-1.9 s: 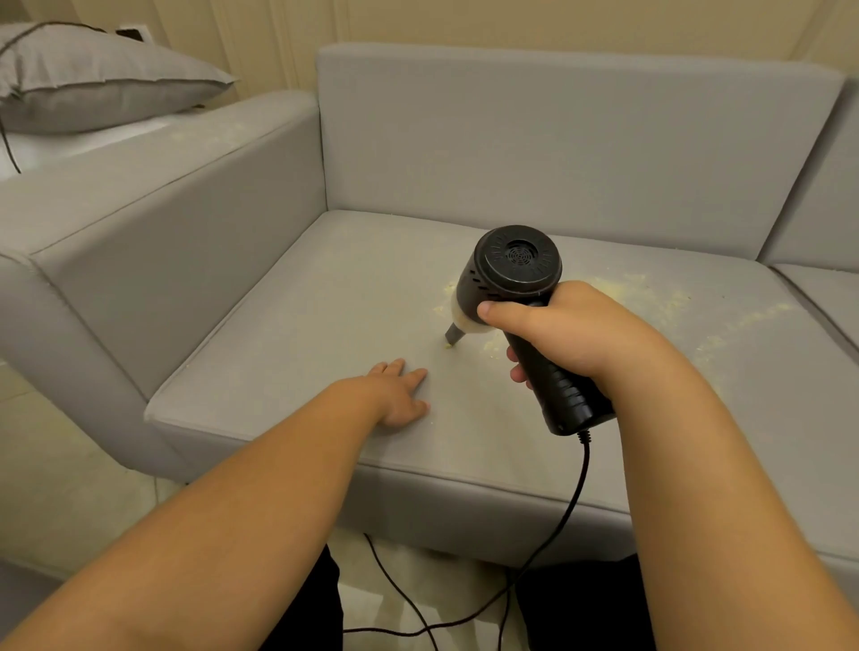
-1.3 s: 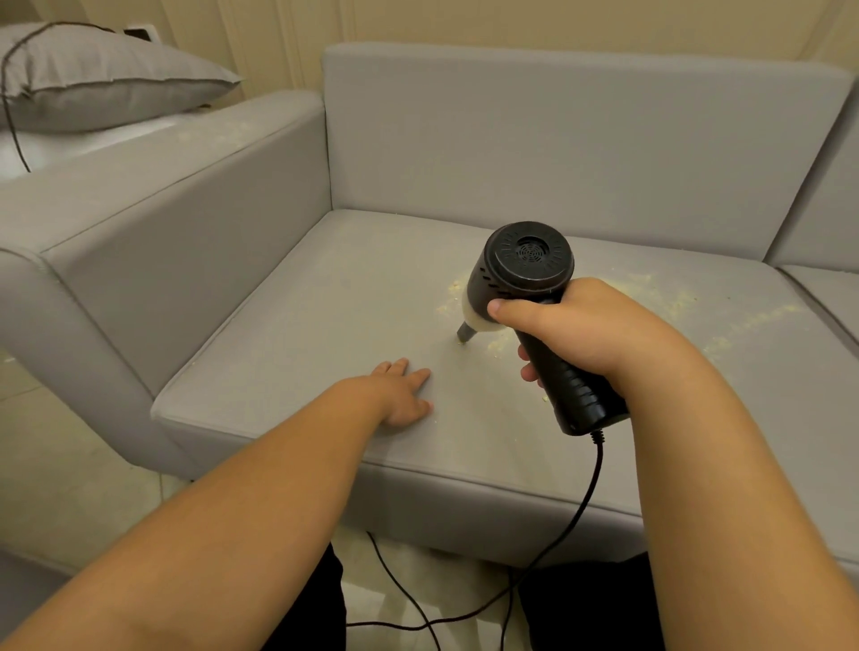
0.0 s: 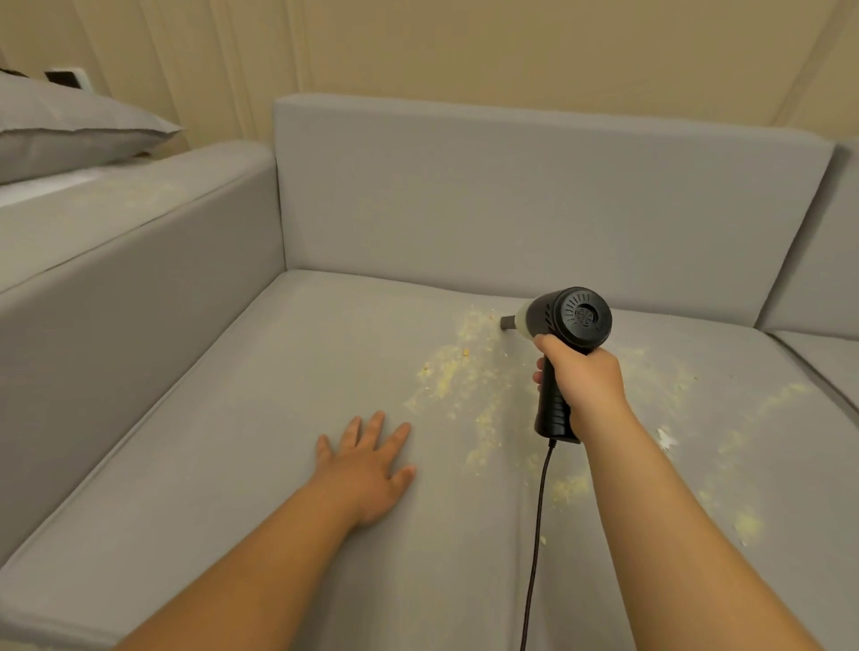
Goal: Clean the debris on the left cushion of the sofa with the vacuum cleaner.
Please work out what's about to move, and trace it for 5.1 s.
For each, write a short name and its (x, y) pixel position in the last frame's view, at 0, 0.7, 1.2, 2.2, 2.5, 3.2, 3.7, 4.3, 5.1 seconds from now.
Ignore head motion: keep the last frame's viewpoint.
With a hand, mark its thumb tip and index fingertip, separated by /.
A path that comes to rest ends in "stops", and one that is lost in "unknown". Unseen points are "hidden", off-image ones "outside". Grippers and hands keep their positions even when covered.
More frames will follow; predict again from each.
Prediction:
black corded handheld vacuum cleaner: (564, 336) (525, 315) (560, 312) (548, 314) (522, 315) (545, 339) (544, 339) (542, 343) (558, 343)
right hand: (538, 344)/(547, 345) (502, 317)/(508, 326) (533, 319)/(541, 324) (522, 325)/(532, 329) (498, 330)/(504, 332) (519, 352)/(524, 353) (519, 346)/(522, 358) (517, 355)/(519, 358) (529, 351)/(533, 361)

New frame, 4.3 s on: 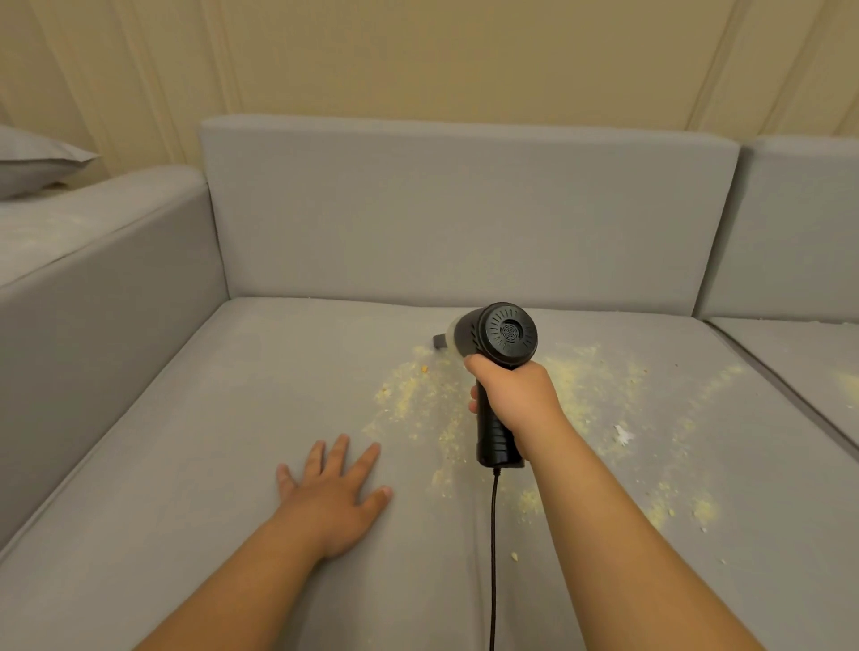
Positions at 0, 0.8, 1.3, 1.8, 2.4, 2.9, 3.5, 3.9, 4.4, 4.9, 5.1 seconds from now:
black corded handheld vacuum cleaner: (494, 354) (509, 353) (514, 365) (500, 379) (476, 382) (493, 393) (474, 409) (496, 404) (500, 424) (472, 440) (504, 450)
left hand: (388, 484)/(376, 439) (387, 483)/(376, 440) (387, 483)/(376, 439) (385, 483)/(374, 441) (385, 483)/(373, 440) (380, 487)/(368, 443) (374, 499)/(362, 454) (385, 508)/(376, 464) (381, 529)/(371, 480) (387, 547)/(374, 491) (382, 546)/(369, 491)
right hand: (470, 369)/(473, 371) (482, 364)/(487, 373) (483, 374)/(488, 385) (467, 391)/(473, 400) (444, 396)/(448, 410) (459, 405)/(465, 417) (436, 425)/(445, 429) (460, 419)/(470, 423) (462, 443)/(473, 447) (433, 461)/(443, 472) (463, 474)/(475, 474)

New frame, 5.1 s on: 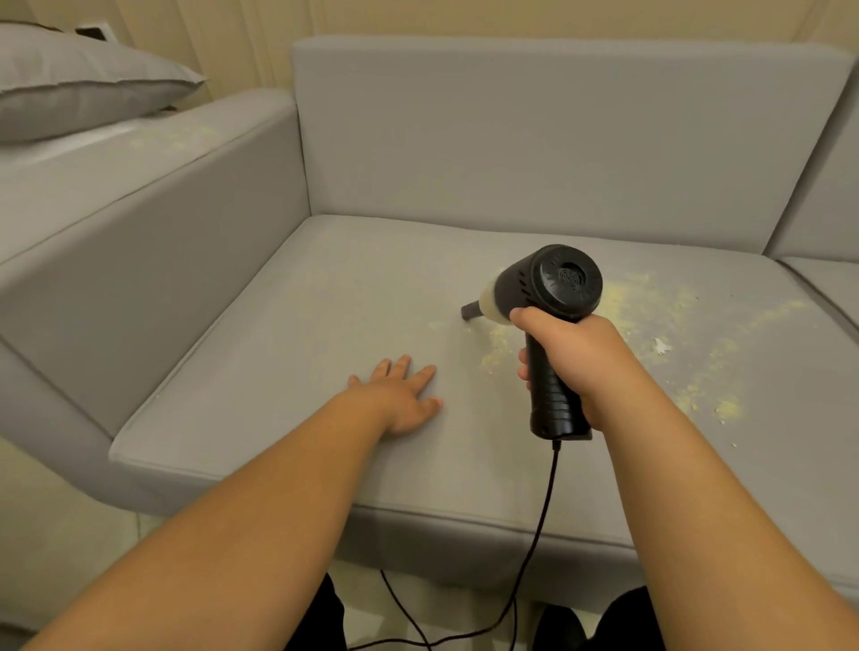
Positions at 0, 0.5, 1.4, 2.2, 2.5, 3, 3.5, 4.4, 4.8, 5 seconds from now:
black corded handheld vacuum cleaner: (546, 303) (571, 297) (630, 261) (586, 244) (607, 259) (618, 278) (618, 265) (619, 256) (630, 252) (606, 254)
left hand: (439, 397)/(429, 363) (433, 395)/(422, 361) (486, 362)/(473, 328) (476, 343)/(461, 316) (481, 350)/(467, 320) stops
right hand: (512, 317)/(521, 324) (534, 317)/(541, 331) (600, 270)/(603, 278) (560, 240)/(563, 253) (579, 251)/(582, 266) (590, 268)/(587, 290) (590, 257)/(590, 276) (585, 249)/(586, 273) (598, 250)/(606, 267) (574, 263)/(584, 272)

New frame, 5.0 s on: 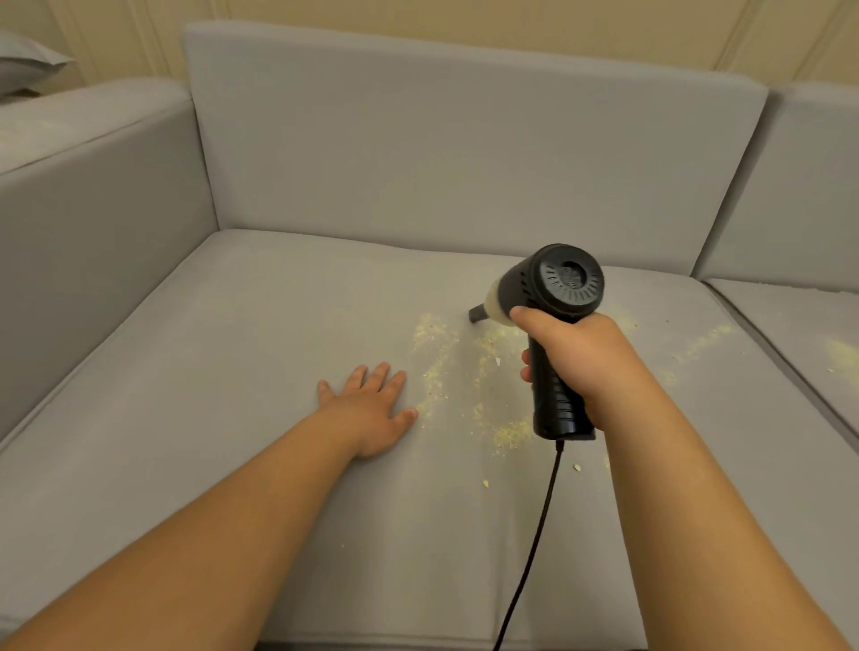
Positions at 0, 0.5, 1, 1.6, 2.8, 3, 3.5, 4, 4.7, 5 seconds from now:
black corded handheld vacuum cleaner: (548, 302) (547, 296) (494, 299) (539, 301) (553, 360) (522, 367) (556, 382) (562, 393) (523, 403) (550, 404)
left hand: (414, 406)/(401, 368) (412, 404)/(400, 368) (412, 404)/(400, 368) (411, 404)/(400, 368) (394, 447)/(384, 402) (389, 458)/(380, 413) (393, 462)/(384, 417) (401, 470)/(391, 425) (399, 481)/(388, 433) (400, 480)/(388, 434)
right hand: (511, 312)/(523, 321) (510, 303)/(523, 318) (459, 312)/(472, 328) (503, 299)/(514, 317) (511, 365)/(523, 384) (482, 379)/(492, 389) (515, 389)/(526, 403) (514, 397)/(527, 416) (472, 416)/(490, 433) (497, 412)/(513, 435)

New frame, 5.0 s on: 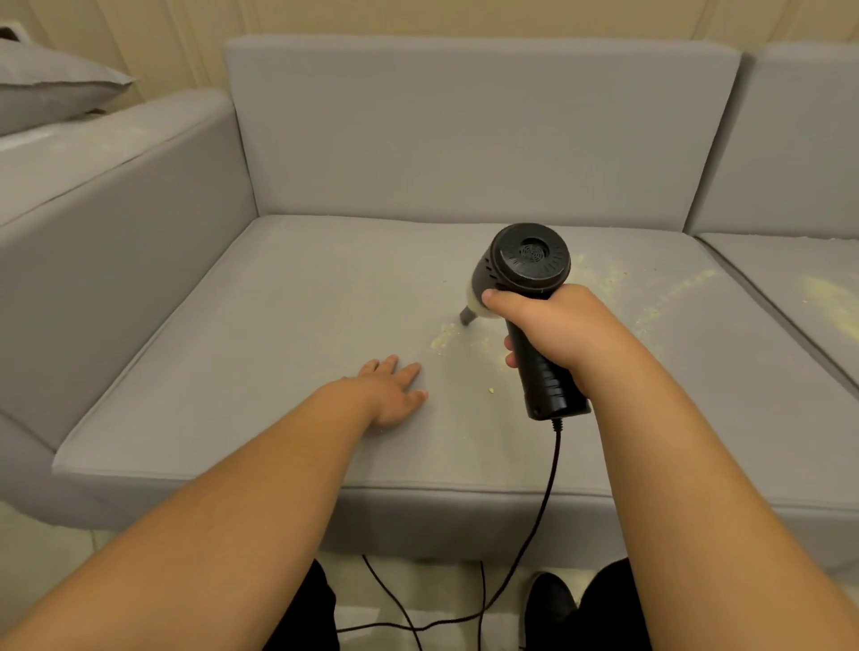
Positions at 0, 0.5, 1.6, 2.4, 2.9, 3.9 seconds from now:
black corded handheld vacuum cleaner: (521, 285) (515, 291) (477, 315) (391, 339) (416, 337) (644, 231)
left hand: (422, 390)/(411, 361) (420, 394)/(409, 367) (386, 426)/(381, 390) (324, 417)/(355, 384) (341, 421)/(363, 388) (477, 333)/(469, 308)
right hand: (484, 292)/(498, 311) (478, 301)/(495, 319) (442, 329)/(467, 350) (357, 370)/(400, 393) (363, 363)/(411, 392) (615, 237)/(624, 244)

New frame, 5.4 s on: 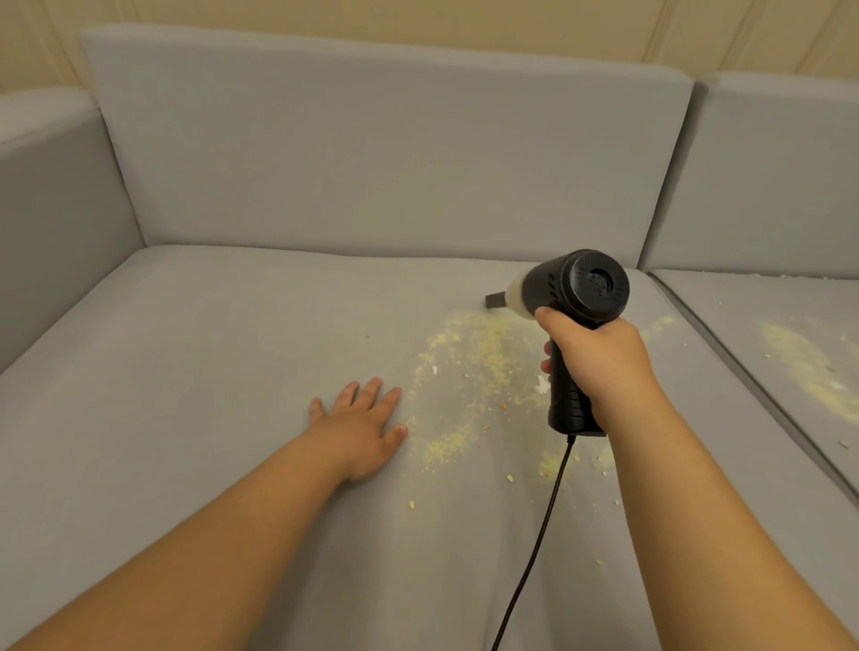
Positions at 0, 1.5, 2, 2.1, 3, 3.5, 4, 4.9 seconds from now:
black corded handheld vacuum cleaner: (573, 306) (535, 330) (562, 367) (552, 366) (523, 389) (546, 393) (574, 400) (551, 399)
left hand: (402, 421)/(396, 383) (398, 425)/(393, 388) (373, 468)/(366, 422) (372, 467)/(366, 422) (383, 485)/(374, 435) stops
right hand: (539, 312)/(547, 317) (499, 345)/(509, 350) (523, 373)/(532, 379) (512, 377)/(521, 384) (490, 404)/(498, 414) (502, 410)/(514, 422) (526, 415)/(541, 431) (502, 407)/(517, 427)

